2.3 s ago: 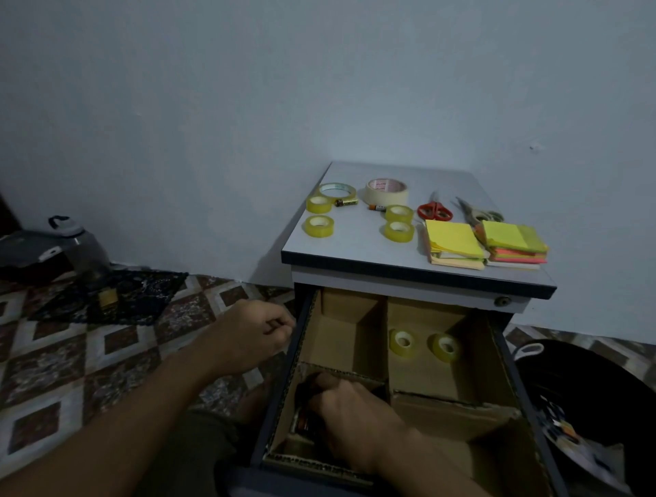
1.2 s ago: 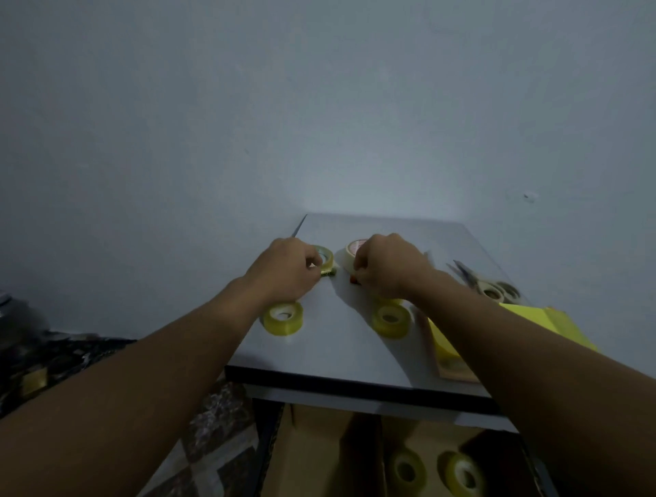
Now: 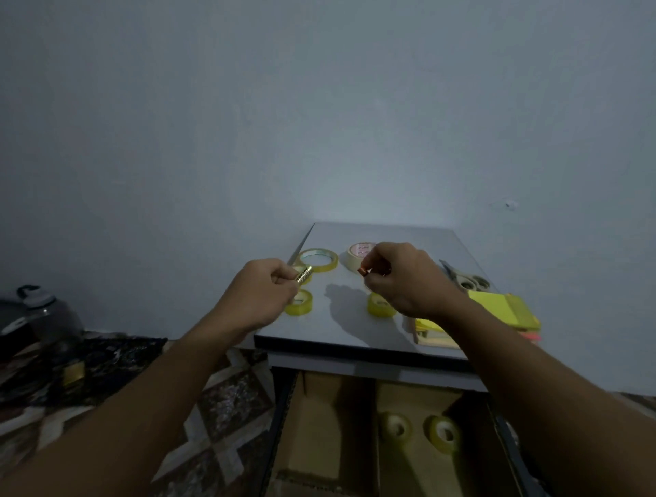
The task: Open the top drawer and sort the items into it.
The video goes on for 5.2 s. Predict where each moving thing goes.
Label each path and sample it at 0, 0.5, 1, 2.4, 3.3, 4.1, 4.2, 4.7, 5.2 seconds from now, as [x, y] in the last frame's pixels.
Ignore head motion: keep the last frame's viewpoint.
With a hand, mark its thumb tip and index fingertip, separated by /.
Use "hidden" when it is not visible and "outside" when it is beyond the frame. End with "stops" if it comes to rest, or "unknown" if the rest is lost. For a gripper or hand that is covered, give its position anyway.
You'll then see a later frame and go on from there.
black and gold battery: [304, 275] [304, 411] hidden hidden hidden hidden hidden hidden hidden
small red and black battery: [365, 272] [383, 385] [395, 468] hidden hidden hidden hidden hidden hidden
small yellow tape roll: [298, 302] [298, 302] [298, 302] [298, 302] [299, 297] [300, 271] [300, 271] [304, 273] [384, 372]
small yellow tape roll: [298, 275] [298, 275] [298, 275] [298, 275] [298, 275] [299, 263] [299, 263] [303, 265] [381, 360]
small yellow tape roll: [380, 305] [380, 305] [380, 305] [380, 305] [380, 301] [378, 283] [377, 283] [384, 275] [464, 348]
small yellow tape roll: [381, 284] [381, 284] [381, 284] [381, 284] [381, 284] [379, 273] [379, 272] [385, 266] [465, 334]
left hand: [292, 285]/[300, 280] [299, 427]/[308, 384] outside [270, 419]/[272, 435] [317, 304]/[299, 277] [313, 271]/[302, 259] [313, 273]/[302, 260] [320, 277]/[307, 259] [404, 384]/[390, 344]
right hand: [370, 273]/[363, 268] [385, 387]/[367, 378] [389, 480]/[374, 440] outside [368, 306]/[378, 284] [371, 277]/[377, 259] [370, 277]/[376, 258] [373, 275]/[381, 251] [454, 356]/[458, 319]

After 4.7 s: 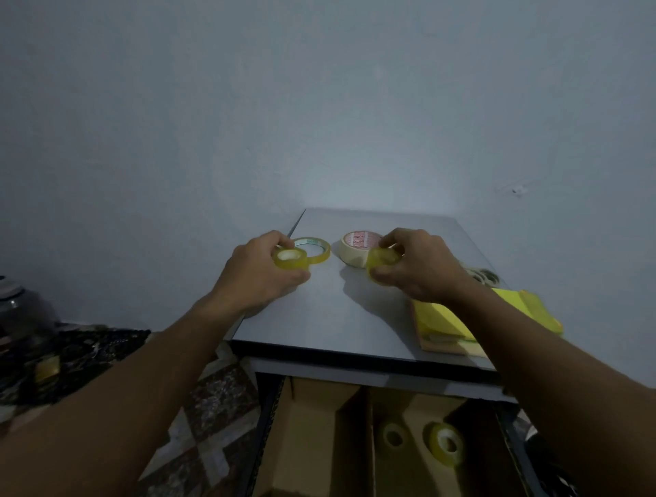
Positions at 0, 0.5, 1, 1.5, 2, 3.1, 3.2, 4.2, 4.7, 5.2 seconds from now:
small yellow tape roll: [291, 266] [384, 389] [455, 447] [453, 436] hidden [456, 438] stops
small yellow tape roll: [290, 257] [378, 371] [452, 437] [451, 428] hidden [457, 431] stops
small yellow tape roll: [382, 270] [481, 360] [547, 412] [535, 417] [478, 443] [392, 432] stops
small yellow tape roll: [383, 258] [478, 341] [547, 395] [537, 402] [479, 426] [392, 421] stops
wide thin yellow tape ring: [310, 250] [310, 250] [310, 250] [310, 250] [310, 250] [310, 250] [310, 250] [312, 250] [295, 249] [312, 324]
cream masking tape roll: [359, 247] [359, 247] [359, 247] [359, 247] [359, 247] [359, 247] [359, 247] [358, 249] [366, 236] [422, 384]
left hand: [310, 272]/[295, 251] [409, 404]/[391, 354] [467, 470]/[454, 414] [463, 454]/[457, 413] [379, 428]/[379, 398] [287, 428]/[294, 414] [292, 425]/[297, 412] [309, 261]/[309, 255] [290, 254]/[291, 255] [301, 350]/[307, 348]
right hand: [370, 269]/[380, 241] [468, 369]/[471, 324] [543, 421]/[544, 372] [531, 423]/[535, 380] [473, 454]/[470, 396] [392, 456]/[387, 398] [394, 462]/[389, 412] [369, 253]/[367, 246] [385, 240]/[372, 236] [471, 442]/[454, 421]

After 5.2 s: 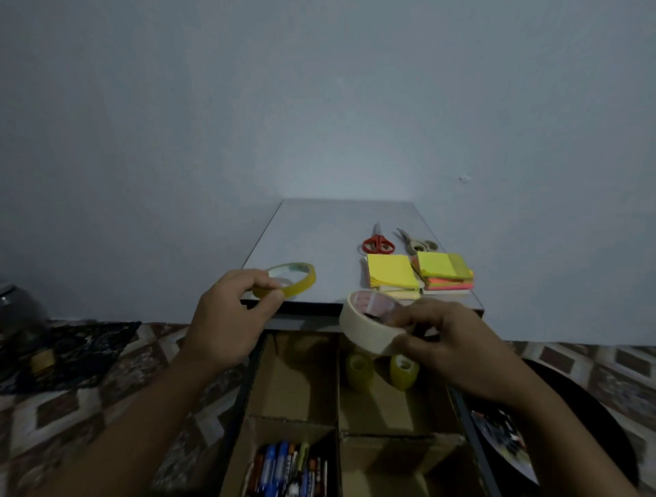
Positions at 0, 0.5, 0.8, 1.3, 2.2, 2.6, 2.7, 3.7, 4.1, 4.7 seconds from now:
wide thin yellow tape ring: [287, 280] [330, 354] [353, 374] [390, 398] stops
cream masking tape roll: [372, 322] [383, 400] [384, 406] stops
red-handled scissors: [377, 242] [377, 242] [377, 242] [377, 242] [377, 242] [388, 238] [390, 240] [308, 261] [278, 367] [304, 387]
larger cream-handled scissors: [415, 244] [415, 244] [415, 244] [415, 244] [415, 244] [414, 240] [414, 242] [403, 240] [394, 293] [377, 343]
left hand: [278, 293]/[281, 287] [327, 369]/[329, 369] [349, 386]/[352, 383] [393, 408]/[391, 403] [388, 234]/[377, 225] [406, 251]/[386, 238] [404, 252]/[386, 240] [324, 284]/[318, 261] [281, 412]/[283, 379] [310, 412]/[314, 384]
right hand: [394, 340]/[383, 329] [389, 415]/[386, 403] [406, 397]/[398, 396] [449, 371]/[439, 367] [450, 229]/[440, 228] [417, 244]/[421, 239] [418, 248]/[424, 245] [407, 245]/[406, 238] [401, 303]/[398, 290] [383, 353]/[377, 337]

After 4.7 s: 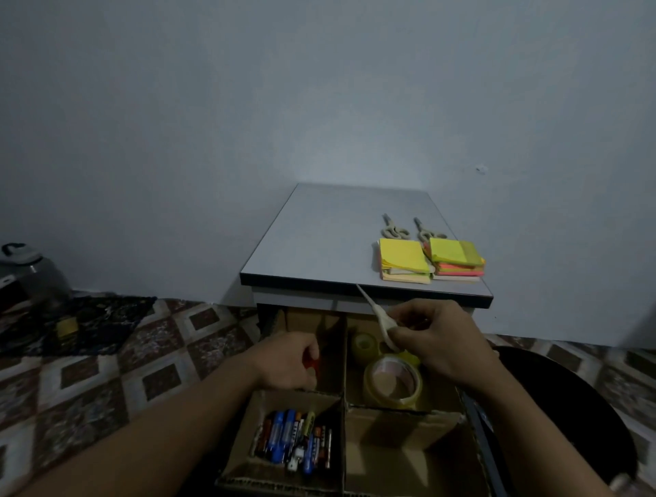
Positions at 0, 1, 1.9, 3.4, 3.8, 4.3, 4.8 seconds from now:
red-handled scissors: [312, 362] [292, 381] stops
larger cream-handled scissors: [384, 321] [309, 374] [311, 379] stops
small cream-handled scissors: [394, 229] [394, 229] [394, 229] [347, 212] [313, 286] [310, 371] [311, 379]
small cream-handled scissors: [426, 232] [426, 232] [426, 232] [430, 208] [404, 235] [386, 281] [346, 333]
left hand: [316, 383]/[321, 358] [246, 329]/[254, 323] [376, 215]/[371, 209] [349, 213]/[352, 205] [308, 288]/[320, 275] [307, 368]/[315, 359] [284, 329]/[288, 318]
right hand: [389, 330]/[385, 315] [307, 360]/[311, 348] [439, 211]/[437, 205] [430, 209]/[432, 208] [411, 239]/[406, 235] [393, 293]/[390, 279] [353, 344]/[349, 333]

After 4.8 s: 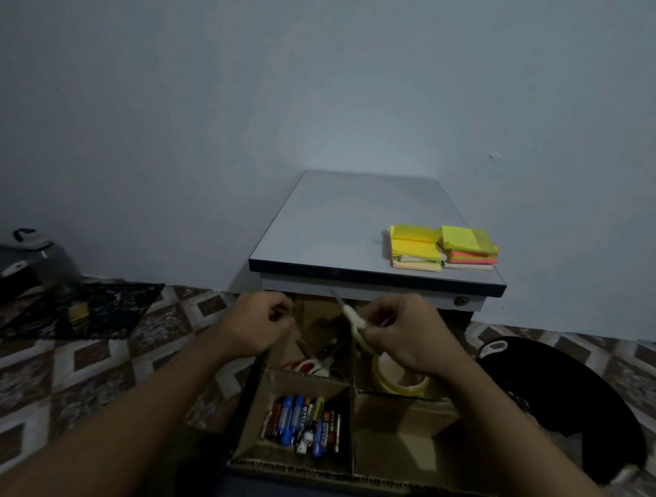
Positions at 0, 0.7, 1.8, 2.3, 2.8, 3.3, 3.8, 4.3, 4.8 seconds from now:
small cream-handled scissors: [355, 320] [314, 350] [330, 359] stops
yellow and pale sticky note stack: [415, 247] [415, 247] [417, 246] [414, 258] [416, 276] [409, 307] [429, 436] [420, 457] [438, 466]
yellow and pink sticky note stack: [469, 246] [469, 246] [467, 246] [463, 261] [475, 282] [491, 300] [489, 324] [475, 328] [478, 343]
left hand: [292, 316]/[296, 305] [275, 321]/[273, 311] [394, 241]/[388, 244] [391, 254]/[390, 258] [399, 275]/[404, 271] [386, 302]/[393, 285] [402, 406]/[427, 387] [405, 423]/[432, 425] [394, 461]/[435, 418]
right hand: [362, 331]/[358, 320] [314, 356]/[320, 353] [477, 241]/[493, 247] [472, 252]/[488, 257] [473, 271]/[491, 274] [496, 295]/[490, 282] [492, 318]/[483, 295] [478, 321]/[470, 298] [479, 333]/[470, 308]

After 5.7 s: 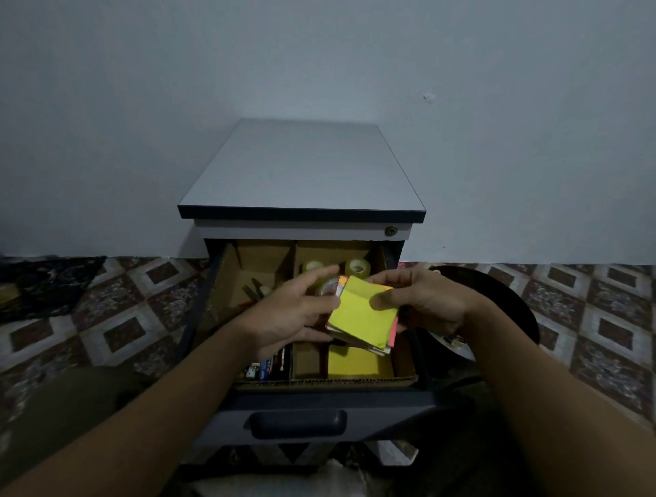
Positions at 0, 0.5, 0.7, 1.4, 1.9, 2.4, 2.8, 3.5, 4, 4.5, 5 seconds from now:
top drawer with cardboard dividers: [297, 320] [297, 320] [297, 320] [297, 320] [297, 320] [297, 320] [297, 320] [306, 274] [305, 270] [305, 255] [302, 245]
yellow and pink sticky note stack: [364, 314] [363, 331] [361, 349] [367, 358] [349, 361] [349, 361] [349, 361] [349, 361] [349, 361] hidden hidden
left hand: [345, 303]/[343, 270] [341, 330]/[336, 310] [338, 345]/[331, 331] [347, 361]/[336, 362] [351, 339]/[346, 332] [275, 343]/[268, 311] [267, 341]/[262, 296] [286, 241]/[264, 198] [262, 292]/[218, 277] [267, 268]/[242, 252] [273, 232]/[260, 206]
right hand: [374, 304]/[361, 294] [370, 315]/[360, 304] [365, 325]/[355, 320] [394, 285]/[386, 285] [383, 295]/[377, 291] [354, 343]/[358, 327] [345, 344]/[356, 307] [343, 243]/[360, 203] [345, 300]/[390, 280] [336, 276]/[365, 256] [334, 239]/[336, 217]

